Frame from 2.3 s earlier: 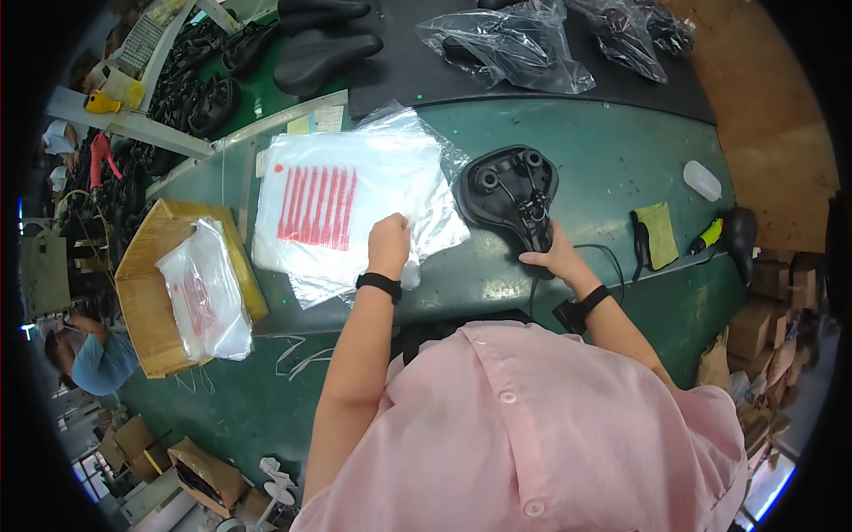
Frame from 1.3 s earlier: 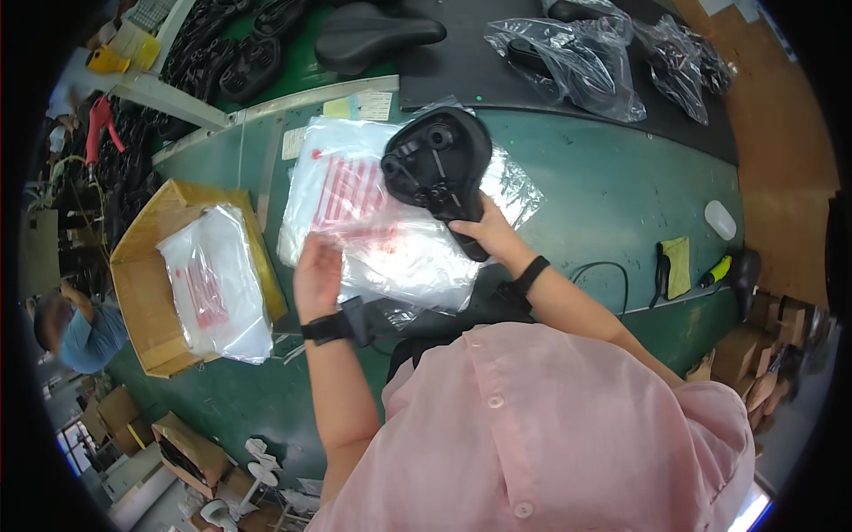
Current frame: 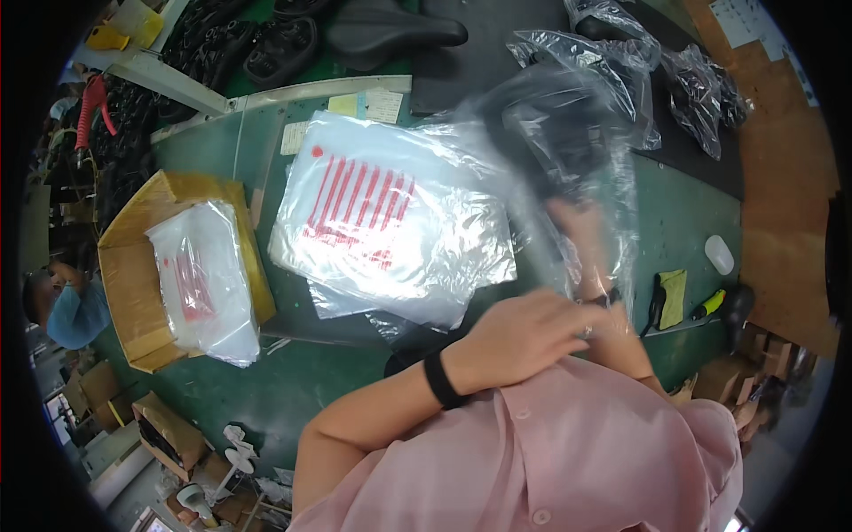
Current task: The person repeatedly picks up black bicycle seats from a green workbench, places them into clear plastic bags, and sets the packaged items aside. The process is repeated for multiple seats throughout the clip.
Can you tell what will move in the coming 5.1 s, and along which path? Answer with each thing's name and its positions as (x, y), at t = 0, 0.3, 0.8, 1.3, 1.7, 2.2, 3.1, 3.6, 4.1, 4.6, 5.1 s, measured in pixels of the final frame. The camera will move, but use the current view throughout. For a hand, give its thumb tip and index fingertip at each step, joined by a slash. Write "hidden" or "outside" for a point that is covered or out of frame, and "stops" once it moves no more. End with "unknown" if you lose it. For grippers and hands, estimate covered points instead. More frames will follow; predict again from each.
black bicycle seat: (552, 133) (731, 86) (731, 86) hidden hidden hidden hidden hidden hidden hidden hidden
clear plastic bag with red print: (559, 166) (734, 90) (734, 90) hidden hidden hidden hidden hidden hidden hidden hidden
black bicycle seat: (386, 32) (386, 32) (401, 18) (458, 211) (434, 258) (527, 164) (716, 116) stops
clear plastic bag with red print: (379, 219) (379, 219) (384, 212) (369, 213) (391, 210) (536, 186) (719, 119) stops
black bicycle seat: outside outside outside outside outside outside outside (490, 77) (499, 177) (451, 232) (434, 250)
clear plastic bag with red print: hidden hidden hidden hidden hidden (396, 222) (378, 203) (387, 206) (387, 223) (372, 214) (395, 228)
left hand: (572, 345)/(589, 314) (477, 285)/(473, 244) (427, 268)/(423, 278) (444, 238)/(447, 234) (386, 227)/(393, 223) (594, 371)/(627, 340) (459, 294)/(455, 290) (424, 269)/(423, 274) (435, 250)/(435, 253) (408, 237)/(411, 236) (356, 203)/(358, 207)
right hand: (556, 208)/(567, 193) (581, 45)/(586, 23) (442, 56)/(437, 23) (512, 284)/(505, 245) (507, 292)/(492, 255) (555, 239)/(553, 226) outside (560, 143)/(559, 107) (527, 225)/(515, 207) (506, 267)/(498, 226) (512, 249)/(486, 225)

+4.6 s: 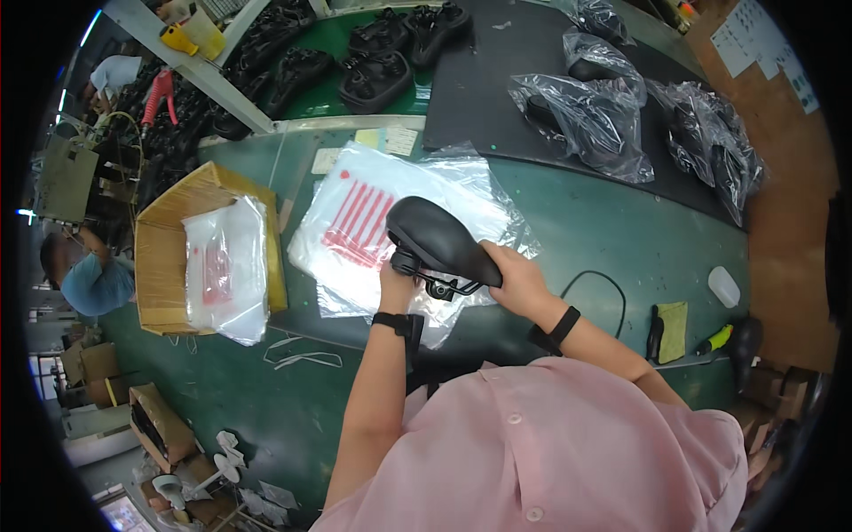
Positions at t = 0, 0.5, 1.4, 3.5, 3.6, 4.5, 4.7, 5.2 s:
black bicycle seat: (439, 243) (427, 257) (418, 244) hidden hidden hidden hidden hidden
clear plastic bag with red print: (379, 233) (396, 244) (400, 242) hidden hidden hidden hidden hidden
black bicycle seat: (375, 80) (375, 80) (375, 80) (339, 120) (336, 124) (499, 191) (454, 241) (462, 269)
left hand: (411, 258)/(414, 258) (364, 218)/(366, 222) (397, 300)/(402, 284) (415, 313)/(417, 319) (414, 312)/(417, 319) (422, 240)/(432, 249) (413, 254)/(422, 261) (365, 240)/(376, 239)
right hand: (492, 283)/(483, 242) (497, 265)/(472, 241) (460, 293)/(451, 269) (378, 99)/(353, 87) (381, 104)/(357, 90) (525, 282)/(547, 225) (497, 296)/(514, 253) (495, 316)/(495, 282)

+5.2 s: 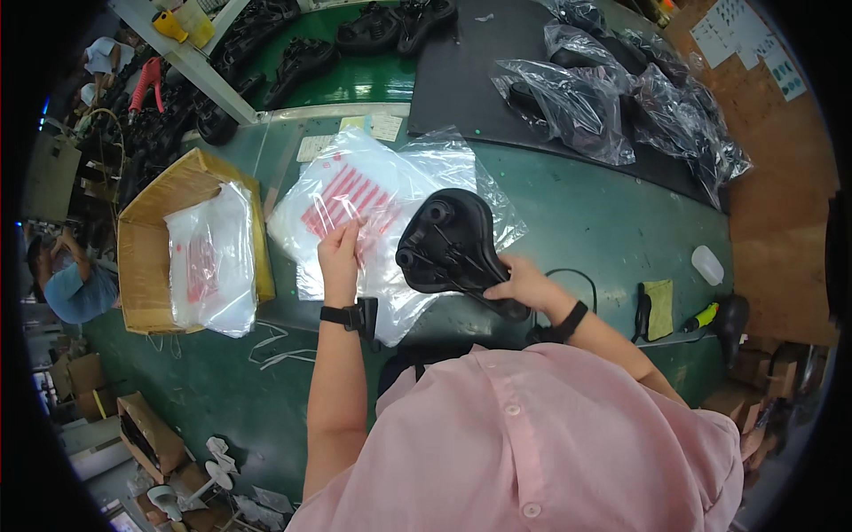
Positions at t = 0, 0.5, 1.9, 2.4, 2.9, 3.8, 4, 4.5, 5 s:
black bicycle seat: (453, 247) (399, 229) hidden hidden hidden hidden hidden hidden hidden
black bicycle seat: (426, 20) (426, 20) (426, 14) (506, 104) (454, 234) (475, 173) (641, 82) hidden hidden
clear plastic bag with red print: hidden hidden (368, 234) (373, 218) (372, 216) (476, 186) (640, 101) hidden hidden
black bicycle seat: (302, 66) (302, 66) (302, 66) (302, 66) (302, 66) (302, 66) (302, 66) (335, 63) (357, 72)
left hand: (354, 223)/(365, 223) (350, 221)/(357, 211) (403, 300)/(401, 304) (404, 252)/(402, 263) (377, 218)/(387, 218) (547, 320)/(563, 289) (455, 301)/(455, 259) (420, 322)/(426, 300) (393, 298)/(392, 301)
right hand: (486, 295)/(484, 263) (450, 271)/(444, 241) (418, 44)/(438, 47) (576, 199)/(514, 195) (501, 293)/(507, 250) (503, 239)/(517, 227) (649, 133)/(641, 126) (312, 87)/(319, 98) (404, 104)/(383, 114)

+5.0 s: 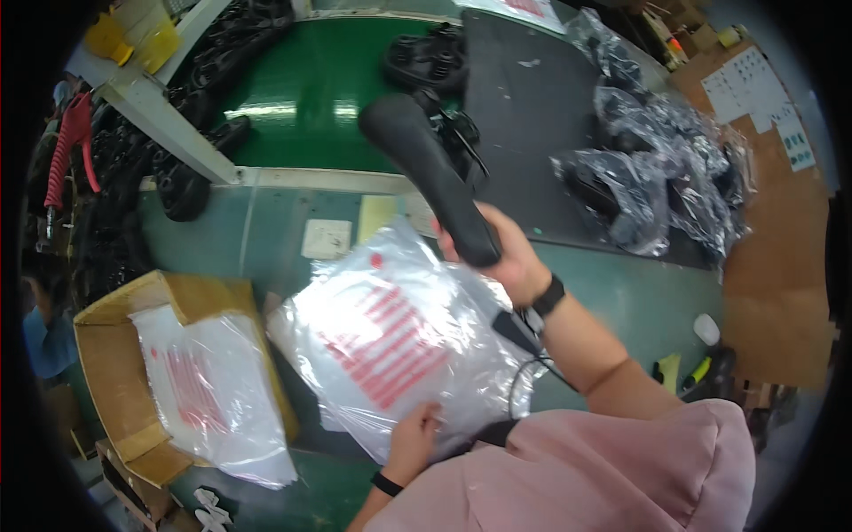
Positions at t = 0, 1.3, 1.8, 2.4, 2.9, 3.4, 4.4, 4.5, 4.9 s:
black bicycle seat: (433, 166) (512, 366) (512, 349) (509, 412) (538, 349) hidden hidden hidden hidden
clear plastic bag with red print: (393, 346) (398, 350) (412, 362) (405, 357) (526, 347) hidden hidden hidden hidden
black bicycle seat: (426, 61) (426, 61) (426, 61) (426, 61) (426, 61) (426, 61) (379, 119) (377, 124) (532, 211)
left hand: (439, 420)/(436, 420) (488, 397)/(486, 399) (402, 411)/(411, 409) (413, 372)/(428, 367) (571, 461)/(578, 449) (476, 447)/(479, 407) (467, 427)/(469, 400) (463, 433)/(463, 404) (460, 419)/(462, 392)
right hand: (471, 203)/(437, 209) (520, 400)/(506, 363) (518, 384)/(515, 346) (550, 396)/(548, 372) (543, 387)/(540, 347) (691, 159)/(683, 146) (438, 119)/(424, 85) (433, 129)/(425, 97) (592, 264)/(533, 299)

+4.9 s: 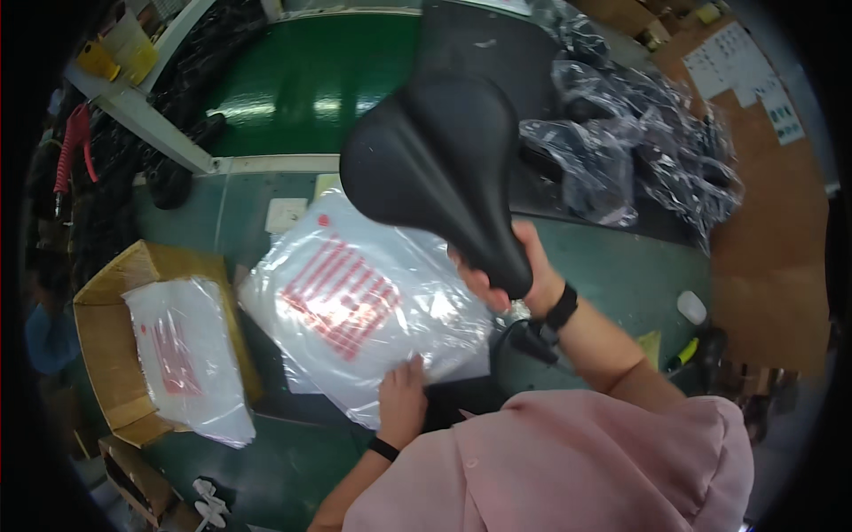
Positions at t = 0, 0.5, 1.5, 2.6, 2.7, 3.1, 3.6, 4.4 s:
black bicycle seat: (439, 166) (552, 268) (458, 276) (495, 247) (546, 223) hidden hidden hidden
clear plastic bag with red print: (359, 306) (371, 299) (373, 318) (507, 290) (551, 268) hidden hidden hidden
black bicycle seat: (173, 177) (173, 177) (173, 177) (173, 177) (173, 177) (173, 177) (165, 167) (183, 85)
black bicycle seat: hidden hidden hidden hidden hidden hidden (113, 251) (136, 184)
left hand: (417, 389)/(417, 361) (437, 340)/(437, 348) (324, 355)/(332, 352) (564, 452)/(591, 433) (548, 460)/(575, 440) unknown
right hand: (515, 218)/(456, 255) (561, 342)/(572, 305) (470, 337)/(475, 303) (504, 322)/(511, 291) (565, 287)/(559, 262) (625, 134)/(614, 119) (225, 126)/(202, 113) (242, 63)/(224, 46)

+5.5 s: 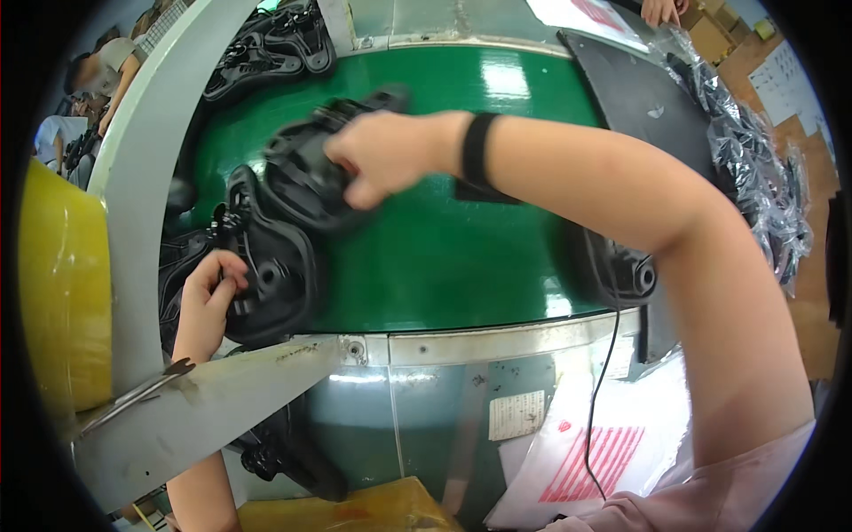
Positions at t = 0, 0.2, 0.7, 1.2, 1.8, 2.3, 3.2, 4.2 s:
black bicycle seat: (322, 160) (475, 242) (539, 258) stops
black bicycle seat: (264, 266) (293, 238) (325, 183) (349, 183) (382, 177) (419, 209) (805, 354) (730, 400)
black bicycle seat: hidden hidden (176, 188) (176, 188) (176, 188) (216, 171) (468, 255) (468, 255)
clear plastic bag with red print: (592, 459) (592, 459) (592, 459) (592, 459) (592, 459) (592, 459) (592, 459) (608, 445)
left hand: (234, 282)/(243, 271) (259, 296)/(271, 299) (271, 255)/(287, 236) (283, 258)/(294, 254) (257, 216)/(268, 186) (229, 188)/(243, 146) (139, 447)/(131, 410) (645, 440)/(640, 431)
right hand: (365, 195)/(362, 168) (565, 281)/(561, 253) (333, 63)/(303, 50) (320, 86)/(298, 58) (393, 133)/(377, 113) (505, 205)/(473, 162) (790, 398)/(765, 382) (705, 421)/(724, 391)

